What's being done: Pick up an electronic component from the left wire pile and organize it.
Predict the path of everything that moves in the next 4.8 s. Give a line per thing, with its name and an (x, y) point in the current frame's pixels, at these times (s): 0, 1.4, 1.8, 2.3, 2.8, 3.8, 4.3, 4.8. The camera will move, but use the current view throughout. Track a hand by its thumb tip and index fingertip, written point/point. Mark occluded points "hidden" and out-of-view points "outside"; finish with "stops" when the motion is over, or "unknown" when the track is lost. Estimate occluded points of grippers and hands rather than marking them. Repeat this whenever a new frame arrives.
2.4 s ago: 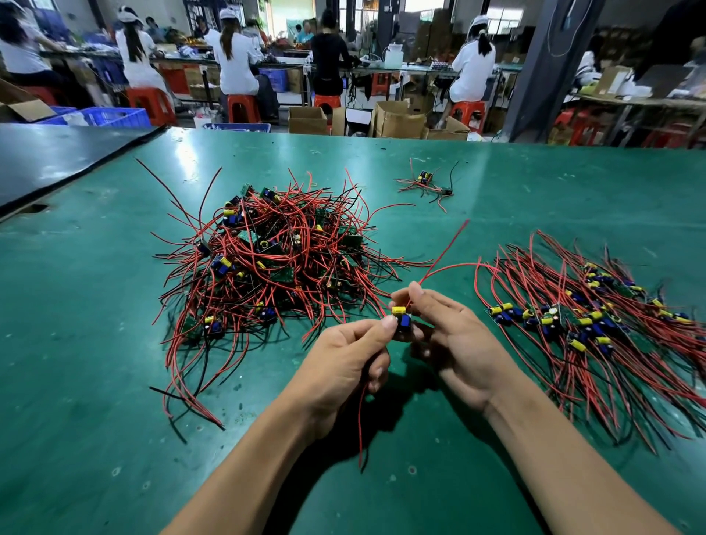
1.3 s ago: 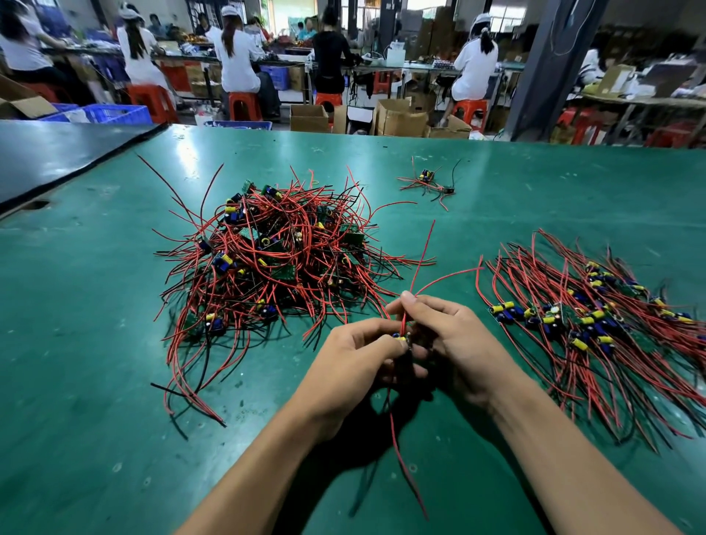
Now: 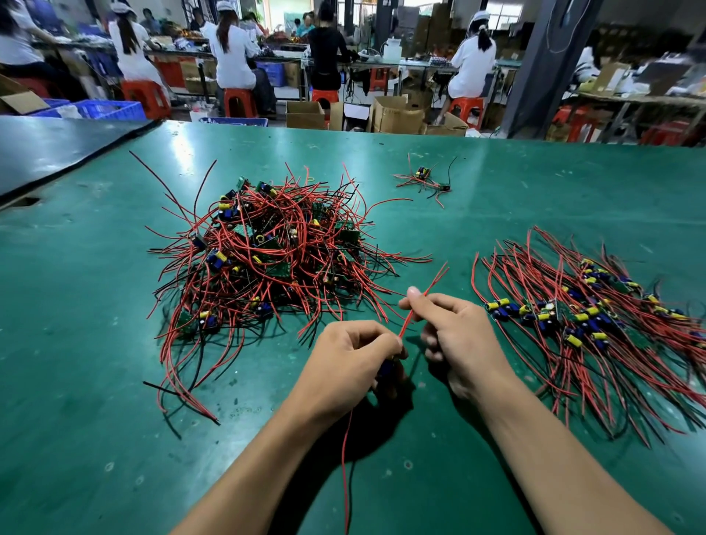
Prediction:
small circuit board with red and black wires: (388, 366) (387, 373) (381, 360) (391, 374) (388, 379) (368, 294) (391, 328) (397, 353)
left hand: (400, 345)/(407, 362) (408, 347)/(412, 370) (390, 328)/(402, 343) (406, 347)/(412, 366) (406, 352)/(412, 371) (373, 305)/(364, 285) (385, 317)/(395, 323) (399, 337)/(412, 339)
right hand: (408, 287)/(401, 309) (444, 276)/(450, 290) (392, 293)/(376, 310) (449, 275)/(430, 286) (452, 268)/(426, 291) (387, 291)/(387, 311) (395, 306)/(409, 314) (390, 311)/(385, 309)

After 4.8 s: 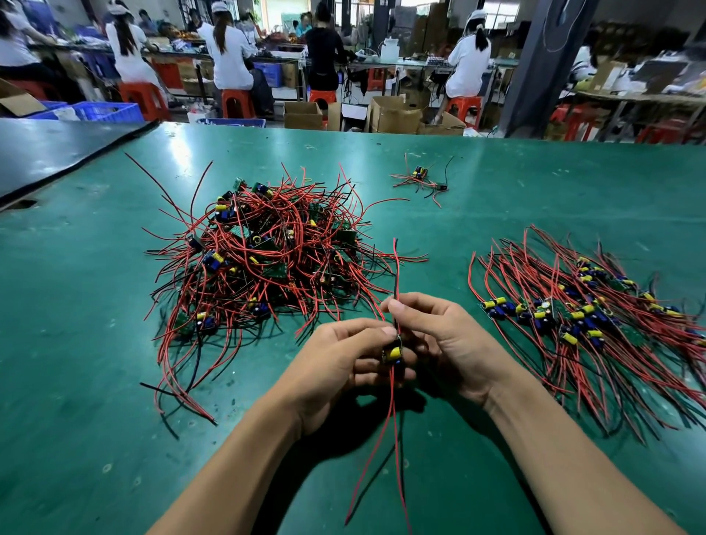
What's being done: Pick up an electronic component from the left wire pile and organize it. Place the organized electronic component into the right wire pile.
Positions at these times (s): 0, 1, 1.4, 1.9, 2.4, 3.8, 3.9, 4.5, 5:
small circuit board with red and black wires: (393, 352) (384, 361) (376, 361) (376, 364) (378, 373) (381, 354) (385, 349) (390, 332) hidden
left hand: (395, 336)/(408, 338) (393, 338)/(400, 351) (389, 334)/(397, 349) (387, 336)/(393, 355) (397, 343)/(401, 361) (365, 298)/(395, 328) (348, 289)/(390, 319) (336, 281)/(379, 293) (354, 295)/(377, 308)
right hand: (385, 310)/(381, 308) (400, 288)/(402, 305) (373, 310)/(362, 322) (378, 298)/(371, 322) (418, 276)/(412, 301) (448, 260)/(410, 289) (442, 261)/(411, 290) (373, 335)/(378, 281) (411, 316)/(419, 294)

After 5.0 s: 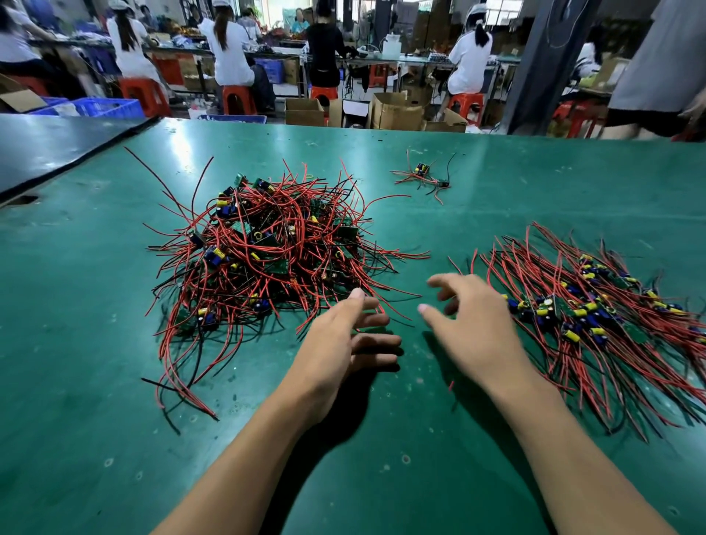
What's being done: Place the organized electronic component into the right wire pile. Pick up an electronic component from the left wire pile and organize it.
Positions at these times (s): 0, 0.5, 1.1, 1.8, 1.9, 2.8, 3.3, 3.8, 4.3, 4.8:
small circuit board with red and black wires: (329, 277) (329, 277) (330, 283) (407, 329) (406, 310) (399, 349) (381, 364) (387, 370) (381, 363) (388, 371)
left hand: (356, 292)/(379, 304) (347, 310)/(353, 289) (351, 293)/(361, 309) (408, 340)/(405, 352) (396, 314)/(396, 329) (401, 329)/(404, 333) (392, 337)/(408, 354) (398, 344)/(408, 365) (393, 337)/(405, 358) (403, 345)/(410, 366)
right hand: (413, 313)/(420, 291) (416, 303)/(432, 284) (364, 347)/(364, 348) (389, 299)/(389, 316) (397, 293)/(385, 300) (386, 302)/(392, 308) (374, 307)/(364, 343) (411, 280)/(386, 311) (390, 294)/(375, 320) (429, 276)/(427, 297)

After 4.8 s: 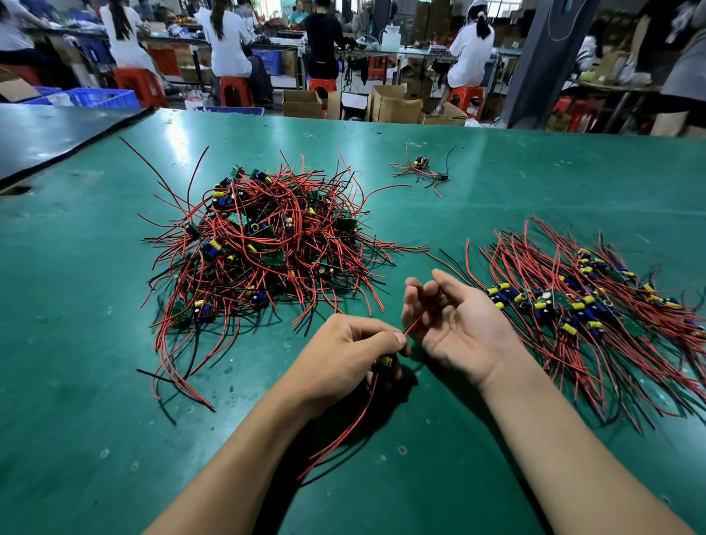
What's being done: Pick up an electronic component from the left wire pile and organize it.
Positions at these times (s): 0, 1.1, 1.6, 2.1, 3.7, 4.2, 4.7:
small circuit board with red and black wires: (385, 363) (381, 363) (379, 327) (367, 285) (392, 338) (384, 345) (383, 356)
left hand: (400, 337)/(407, 358) (400, 336)/(405, 361) (375, 306)/(387, 306) (368, 288)/(373, 275) unknown
right hand: (427, 269)/(424, 289) (440, 260)/(404, 287) (410, 273)/(389, 300) (382, 270)/(388, 326) (375, 294)/(360, 312) (373, 296)/(355, 308) (386, 289)/(365, 320)

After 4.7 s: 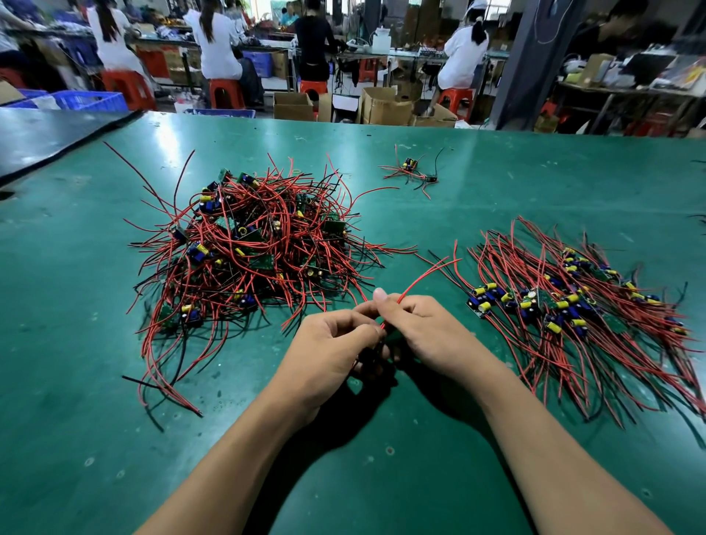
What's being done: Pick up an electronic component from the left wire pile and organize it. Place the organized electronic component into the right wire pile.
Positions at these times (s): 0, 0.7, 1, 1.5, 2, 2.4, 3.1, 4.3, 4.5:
small circuit board with red and black wires: (371, 357) (365, 363) (361, 368) (361, 368) (361, 367) (347, 339) (452, 302) (468, 308) (468, 308)
small circuit board with red and black wires: (314, 272) (314, 272) (314, 272) (314, 272) (314, 272) (314, 272) (314, 272) (329, 269) (332, 268)
left hand: (375, 326)/(381, 334) (376, 327)/(380, 344) (379, 328)/(382, 343) (377, 328)/(382, 343) (381, 329)/(381, 344) (313, 268)/(358, 284) (344, 306)/(349, 298) (332, 304)/(320, 251) (331, 302)/(327, 256)
right hand: (373, 291)/(353, 323) (359, 300)/(347, 332) (390, 282)/(373, 303) (369, 292)/(352, 315) (419, 262)/(389, 301) (359, 293)/(373, 303) (426, 295)/(439, 279) (354, 321)/(353, 320) (358, 317)/(355, 316)

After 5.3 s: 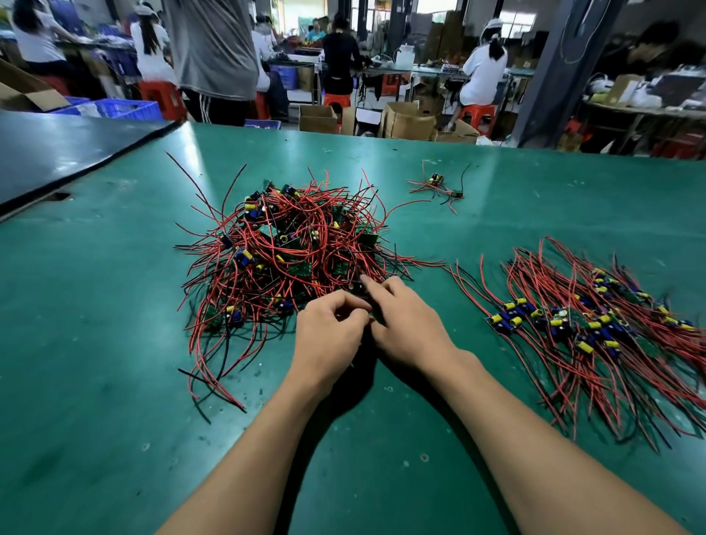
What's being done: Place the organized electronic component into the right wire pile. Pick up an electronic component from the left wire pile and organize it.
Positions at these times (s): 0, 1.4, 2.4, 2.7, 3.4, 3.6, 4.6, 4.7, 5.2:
small circuit board with red and black wires: (356, 289) (411, 321) (397, 338) (405, 344) (400, 360) (401, 359) (392, 365) stops
left hand: (360, 314)/(372, 311) (376, 290)/(364, 297) (398, 315)/(409, 324) (405, 323)/(421, 329) (407, 339)/(413, 351) (414, 340)/(425, 349) (411, 337)/(419, 349) (412, 337)/(420, 349) (409, 333)/(419, 343)
right hand: (366, 317)/(360, 275) (407, 325)/(407, 321) (396, 305)/(378, 304) (397, 307)/(380, 305) (397, 303)/(375, 320) (404, 300)/(383, 313) (423, 287)/(405, 305) (434, 279)/(415, 297) (425, 281)/(400, 308)

